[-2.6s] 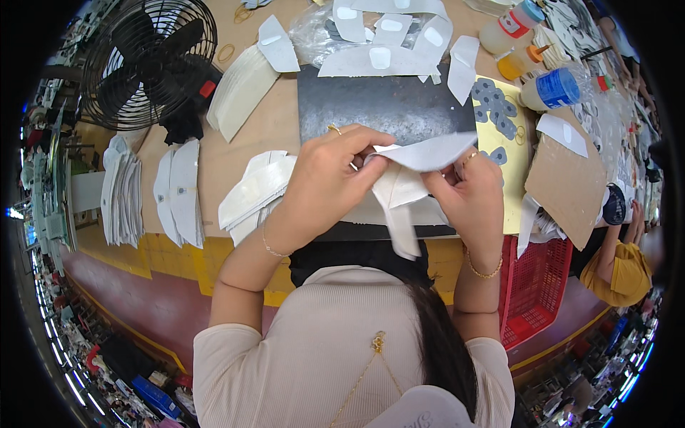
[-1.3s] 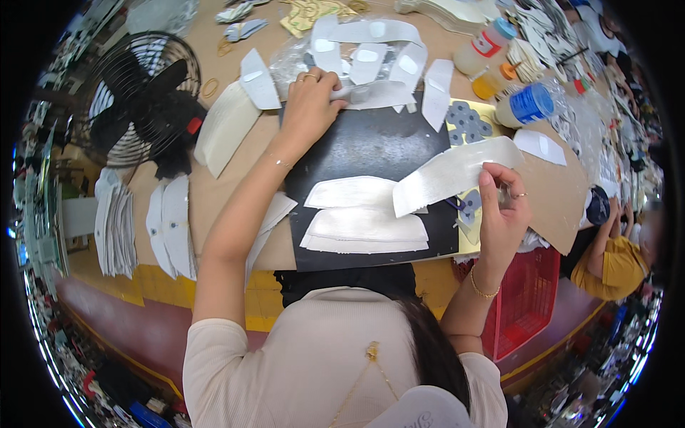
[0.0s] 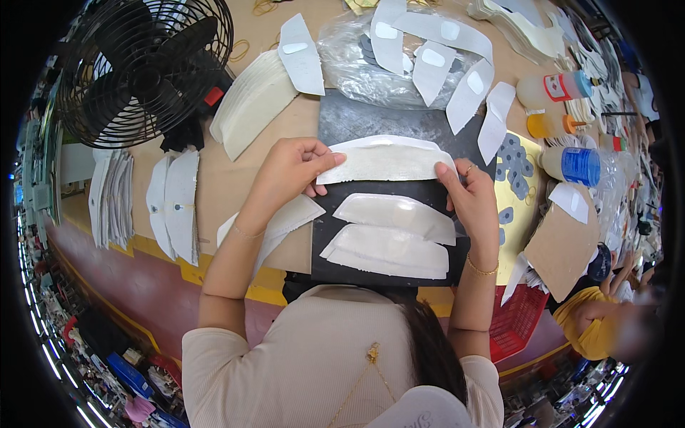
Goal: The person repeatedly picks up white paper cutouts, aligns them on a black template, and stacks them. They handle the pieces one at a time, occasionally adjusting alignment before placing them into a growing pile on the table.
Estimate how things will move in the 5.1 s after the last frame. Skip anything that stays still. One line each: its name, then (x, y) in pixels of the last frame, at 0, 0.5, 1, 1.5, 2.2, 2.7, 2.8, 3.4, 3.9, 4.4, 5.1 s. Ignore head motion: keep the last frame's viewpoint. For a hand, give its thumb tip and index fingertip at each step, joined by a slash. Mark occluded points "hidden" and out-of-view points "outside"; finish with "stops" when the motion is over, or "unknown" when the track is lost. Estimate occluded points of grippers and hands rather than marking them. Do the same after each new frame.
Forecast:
glossy cream curved cutout: (387, 164) (381, 160) (381, 160) (379, 159) (386, 154) (384, 152) (397, 149) (425, 135) (440, 222) (367, 229) (273, 205)
white curved cutout with patch: (387, 142) (378, 149) (378, 149) (375, 151) (392, 154) (373, 165) (386, 165) (420, 154) (425, 270) (337, 289) (265, 223)
left hand: (342, 157)/(332, 167) (344, 157)/(327, 165) (342, 157)/(326, 166) (320, 157)/(295, 160) (366, 195)/(364, 150) (354, 187)/(331, 150) (375, 167)/(357, 134) (402, 150)/(398, 134) (419, 240)/(423, 222) (338, 227)/(343, 209) (259, 228)/(245, 195)
right hand: (437, 168)/(444, 183) (433, 160)/(448, 167) (432, 160)/(447, 167) (439, 160)/(454, 158) (451, 134)/(432, 123) (490, 145)/(481, 129) (504, 151)/(497, 134) (447, 198)/(444, 196) (479, 220)/(473, 208) (526, 218)/(509, 214) (493, 234)/(488, 221)

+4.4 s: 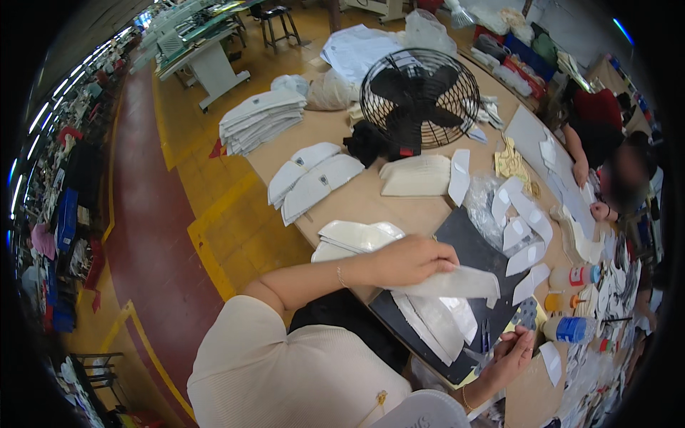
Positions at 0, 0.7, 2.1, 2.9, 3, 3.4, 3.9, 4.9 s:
glossy cream curved cutout: (449, 284) (383, 240) (373, 212) (373, 212) (373, 212) (373, 212) hidden hidden
white curved cutout with patch: (449, 284) (383, 240) hidden hidden hidden hidden hidden hidden
bunch of glossy white cutouts: (437, 323) (437, 323) (444, 318) (441, 317) (440, 317) (434, 311) (346, 208) (346, 205)
left hand: (448, 265)/(450, 262) (364, 245)/(372, 219) (408, 317)/(460, 285) (407, 321)/(418, 292) (409, 326)/(416, 297) (418, 307)/(415, 295) (324, 225)/(317, 196) (408, 167)/(399, 165)
right hand: (529, 331)/(518, 327) (504, 335)/(503, 329) (454, 344)/(477, 331) (452, 344)/(468, 335) (455, 345)/(470, 337) (457, 340)/(469, 333) (454, 336)/(464, 329) (444, 326)/(454, 318)

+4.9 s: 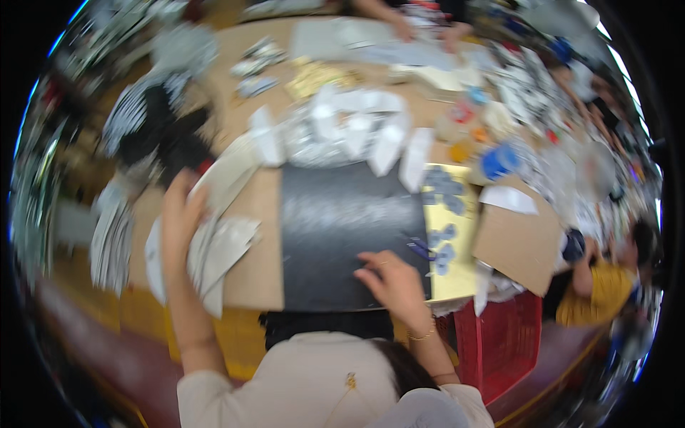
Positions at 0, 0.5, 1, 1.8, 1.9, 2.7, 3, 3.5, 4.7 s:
stack of cream curved cutouts: (219, 177) (360, 266) (341, 251) (348, 267) (348, 265) (351, 255) (360, 255) (375, 226) (292, 213)
cream curved cutout: hidden hidden hidden hidden hidden (356, 222) (324, 208) (299, 234) (350, 199)
left hand: (203, 186)/(199, 190) (322, 296)/(316, 280) (345, 279)/(341, 236) (346, 287)/(350, 247) (344, 284)/(350, 248) (335, 248)/(340, 221) (311, 229)/(306, 200) (282, 224)/(282, 208) (223, 216)/(207, 197)
right hand: (360, 273)/(364, 257) (378, 247)/(366, 236) (331, 266)/(352, 244) (347, 270)/(360, 252) (348, 270)/(360, 252) (371, 233)/(376, 233) (383, 231)/(386, 231) (407, 225)/(411, 217) (327, 230)/(319, 224)

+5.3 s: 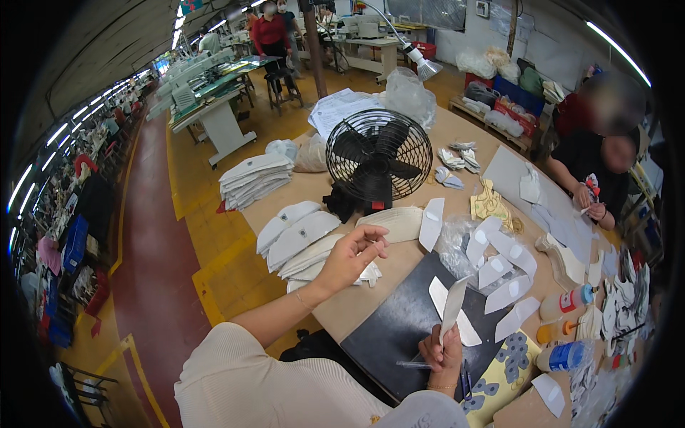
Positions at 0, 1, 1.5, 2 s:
stack of cream curved cutouts: (453, 308) (405, 340) (397, 337) (389, 334)
left hand: (381, 247)/(385, 234) (404, 337)/(424, 333) (411, 323)/(427, 334) (394, 357)/(422, 340)
right hand: (451, 331)/(444, 323) (420, 358)/(414, 352) (439, 365)/(429, 360) (413, 344)/(412, 341)

